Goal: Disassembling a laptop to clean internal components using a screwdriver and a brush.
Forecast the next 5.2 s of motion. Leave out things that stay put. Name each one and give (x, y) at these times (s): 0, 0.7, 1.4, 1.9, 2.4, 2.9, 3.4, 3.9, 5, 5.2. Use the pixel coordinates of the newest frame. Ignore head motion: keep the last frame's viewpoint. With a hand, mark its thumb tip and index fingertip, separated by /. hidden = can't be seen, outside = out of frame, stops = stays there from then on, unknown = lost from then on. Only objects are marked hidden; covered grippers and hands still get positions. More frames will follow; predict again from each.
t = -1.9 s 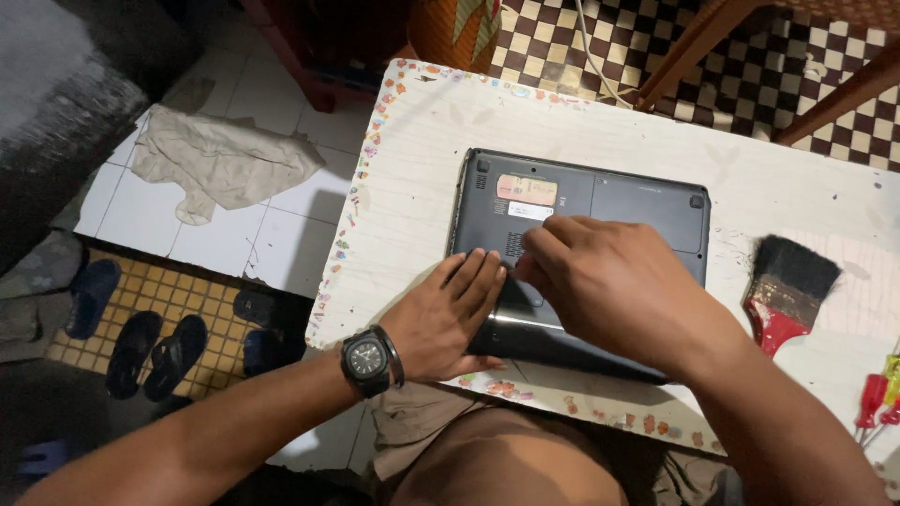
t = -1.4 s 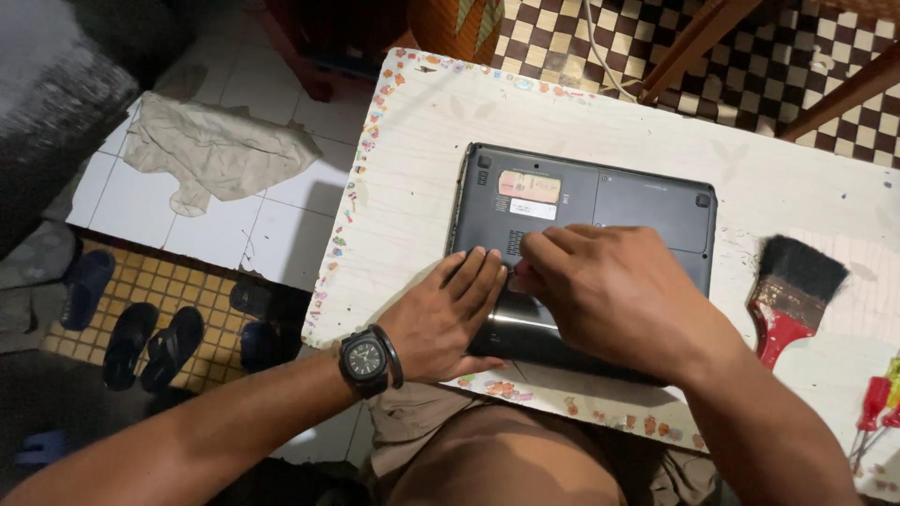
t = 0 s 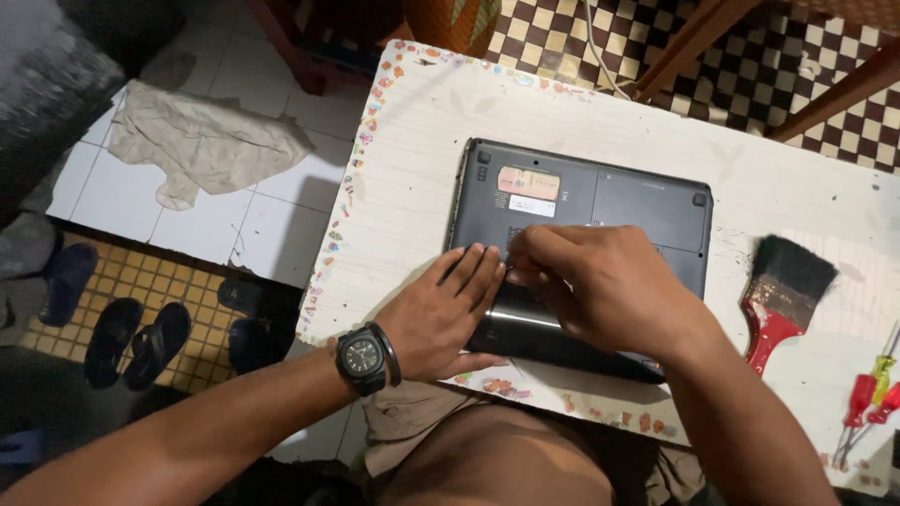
red screwdriver with black collar: (517, 263) (520, 265) (766, 289) (740, 300) (782, 310) (757, 254) (754, 251) (754, 243) (772, 224) (731, 216)
left hand: (506, 366)/(504, 266) (499, 365)/(504, 272) (499, 267)/(467, 199) (500, 274)/(481, 209) (537, 276)/(520, 211) (669, 252)/(681, 248) (681, 262)/(695, 264) (664, 261)/(670, 265) (712, 257)/(706, 249) (667, 264)/(657, 258)
right hand: (528, 274)/(526, 266) (530, 281)/(530, 267) (761, 309)/(786, 282) (751, 318)/(747, 294) (787, 329)/(789, 311) (743, 240)/(747, 244) (744, 241)/(745, 239) (741, 236)/(765, 226) (770, 225)/(819, 183) (731, 217)/(763, 173)

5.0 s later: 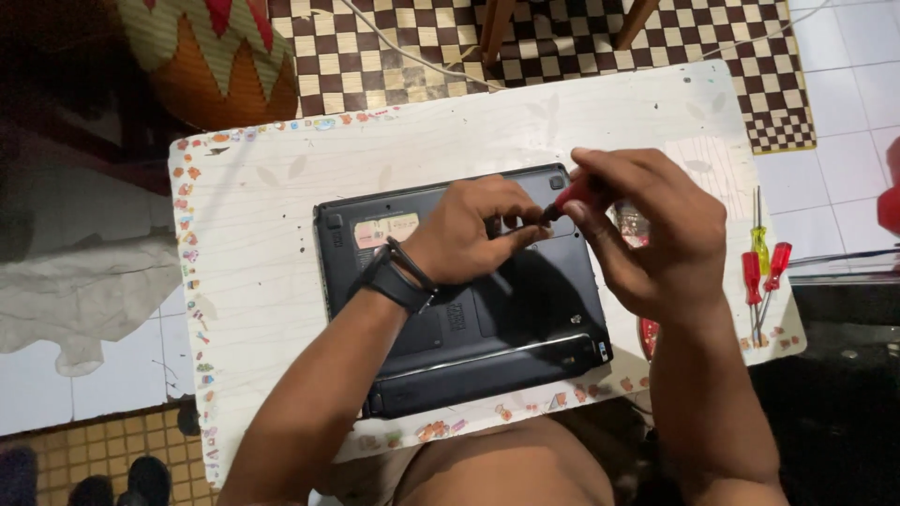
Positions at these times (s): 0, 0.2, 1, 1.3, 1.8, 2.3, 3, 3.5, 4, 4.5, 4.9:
red screwdriver with black collar: (564, 204) (528, 212) (498, 223) (501, 230) (488, 249) (492, 230) (495, 233) (562, 211) (571, 209) (567, 216) (565, 217)
left hand: (549, 238)/(544, 231) (519, 258)/(511, 254) (489, 264)/(485, 250) (487, 264)/(475, 256) (478, 260)/(485, 252) (487, 260)/(490, 247) (492, 268)/(497, 249) (551, 236)/(550, 235) (554, 238)/(560, 224) (555, 239)/(554, 234) (555, 241)/(553, 231)
right hand: (567, 202)/(578, 155) (531, 210)/(531, 163) (510, 229)/(495, 198) (485, 239)/(505, 194) (493, 262)/(472, 221) (492, 241)/(499, 187) (497, 248)/(486, 197) (556, 213)/(557, 169) (563, 211)/(564, 182) (583, 224)/(557, 194) (586, 222)/(556, 190)

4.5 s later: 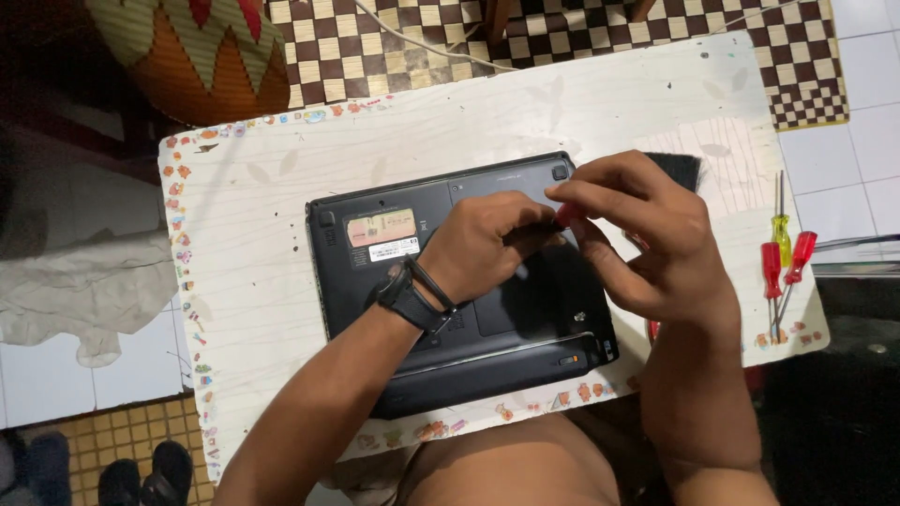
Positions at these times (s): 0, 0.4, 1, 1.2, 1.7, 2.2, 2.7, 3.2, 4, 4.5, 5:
red screwdriver with black collar: (565, 214) (564, 214) (565, 216) (573, 223) (571, 210) (564, 216) (571, 221) (572, 213) (558, 211) (518, 228) (500, 239)
left hand: (556, 235)/(555, 229) (556, 236)/(555, 225) (559, 245)/(560, 223) (557, 238)/(549, 236) (556, 236)/(548, 224) (559, 241)/(565, 211) (556, 241)/(549, 231) (565, 240)/(547, 228) (527, 232)/(514, 226) (503, 259)/(484, 248) (493, 265)/(479, 244)
right hand: (584, 222)/(554, 190) (587, 219)/(553, 186) (579, 223)/(565, 189) (549, 224)/(574, 176) (551, 220)/(573, 187) (576, 221)/(577, 184) (570, 233)/(581, 162) (550, 222)/(576, 167) (569, 214)/(583, 177) (518, 237)/(524, 205) (523, 246)/(496, 217)

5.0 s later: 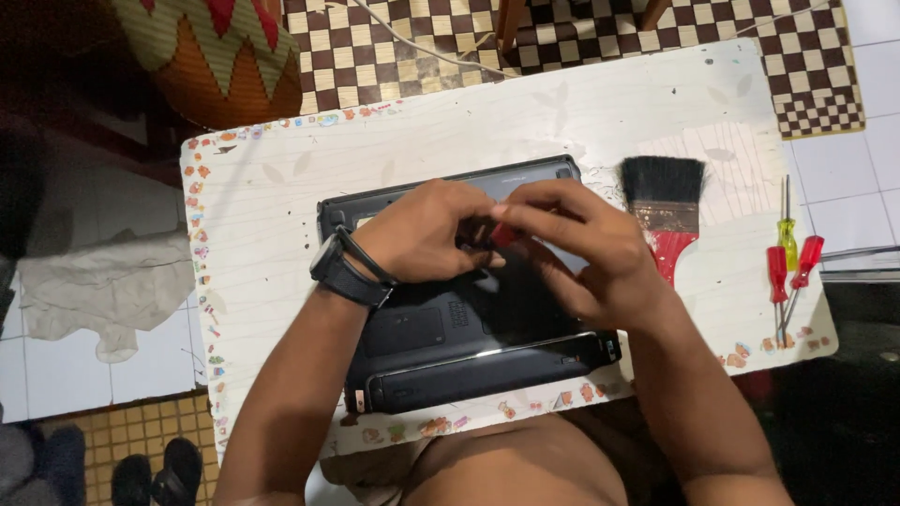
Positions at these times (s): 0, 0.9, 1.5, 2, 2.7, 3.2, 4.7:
red screwdriver with black collar: (502, 233) (495, 232) (499, 235) (487, 241) (507, 234) (644, 194) hidden
black laptop memory cover: (515, 291) (515, 291) (515, 291) (515, 291) (515, 291) (515, 291) (495, 212)
left hand: (497, 263)/(484, 242) (505, 261)/(488, 243) (507, 265)/(512, 240) (503, 272)/(482, 248) (521, 284)/(501, 249) (513, 303)/(471, 284) (447, 189)/(459, 178)
right hand: (524, 241)/(498, 212) (485, 249)/(488, 212) (513, 253)/(503, 185) (501, 256)/(487, 195) (499, 246)/(488, 184) (663, 180)/(704, 113) (540, 255)/(534, 242)

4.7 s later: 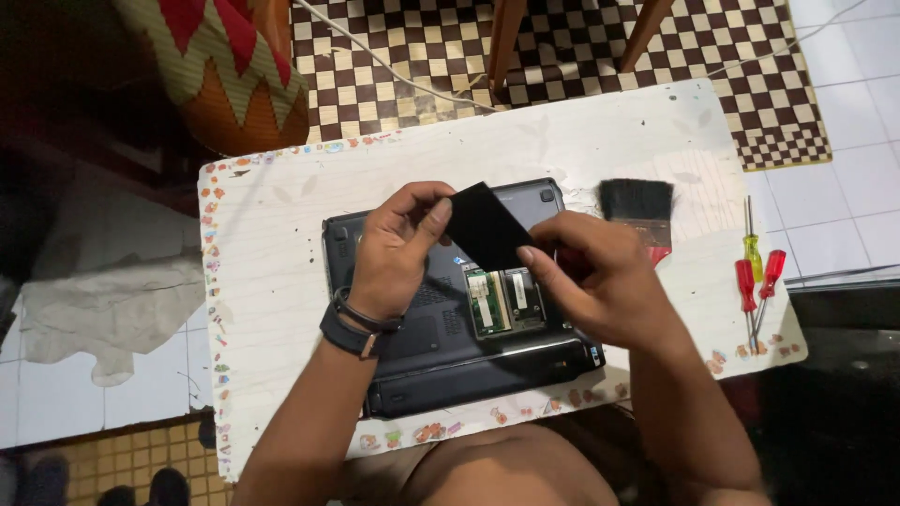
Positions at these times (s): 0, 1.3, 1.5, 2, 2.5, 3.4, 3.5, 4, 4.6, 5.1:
red screwdriver with black collar: hidden (597, 325) (609, 326) (612, 331) (614, 319) (531, 267) (521, 260) (520, 272) (499, 267) (464, 266)
black laptop memory cover: (487, 226) (422, 204) (420, 204) (423, 204) (429, 206) stops
left hand: (444, 204)/(454, 195) (387, 181)/(425, 167) (383, 180)/(425, 164) (389, 182)/(438, 193) (395, 185)/(436, 183) stops
right hand: (526, 259)/(520, 249) (546, 342)/(474, 295) (544, 340)/(476, 294) (537, 344)/(480, 294) (526, 330)/(479, 286) (534, 298)/(495, 257) (529, 281)/(518, 243) (514, 277)/(522, 251) (491, 274)/(496, 251) (447, 272)/(444, 257)

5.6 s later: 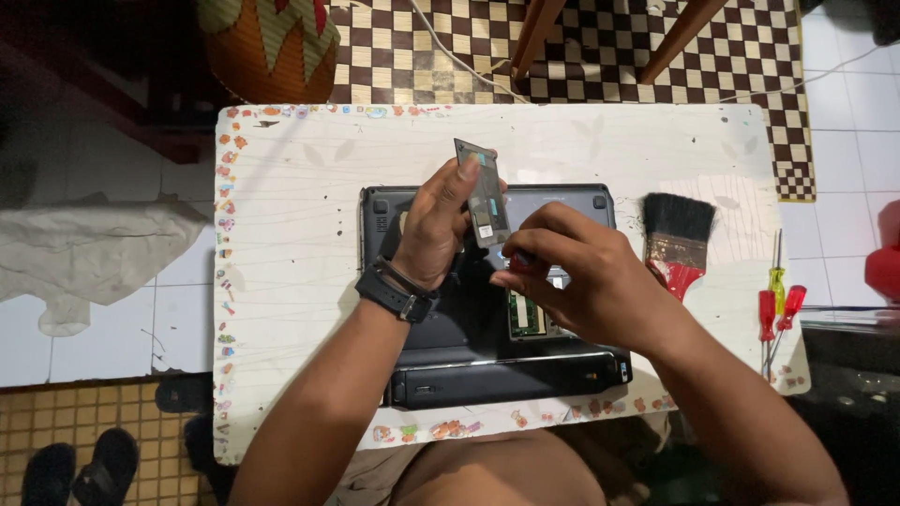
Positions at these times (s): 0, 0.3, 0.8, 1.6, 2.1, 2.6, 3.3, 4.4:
red screwdriver with black collar: (525, 263) (515, 265) (528, 262) (568, 273) (547, 271) (523, 270) (509, 269) hidden
left hand: (464, 168)/(492, 177) (466, 167)/(494, 177) (466, 167)/(493, 180) (466, 167)/(494, 178) (464, 165)/(497, 175) (463, 169)/(494, 174) (465, 169)/(495, 173) (454, 149)/(488, 171)
right hand: (503, 275)/(501, 254) (498, 278)/(494, 259) (508, 277)/(507, 257) (560, 277)/(565, 258) (530, 281)/(531, 262) (506, 286)/(498, 263) (498, 285)/(496, 274) (492, 290)/(491, 283)

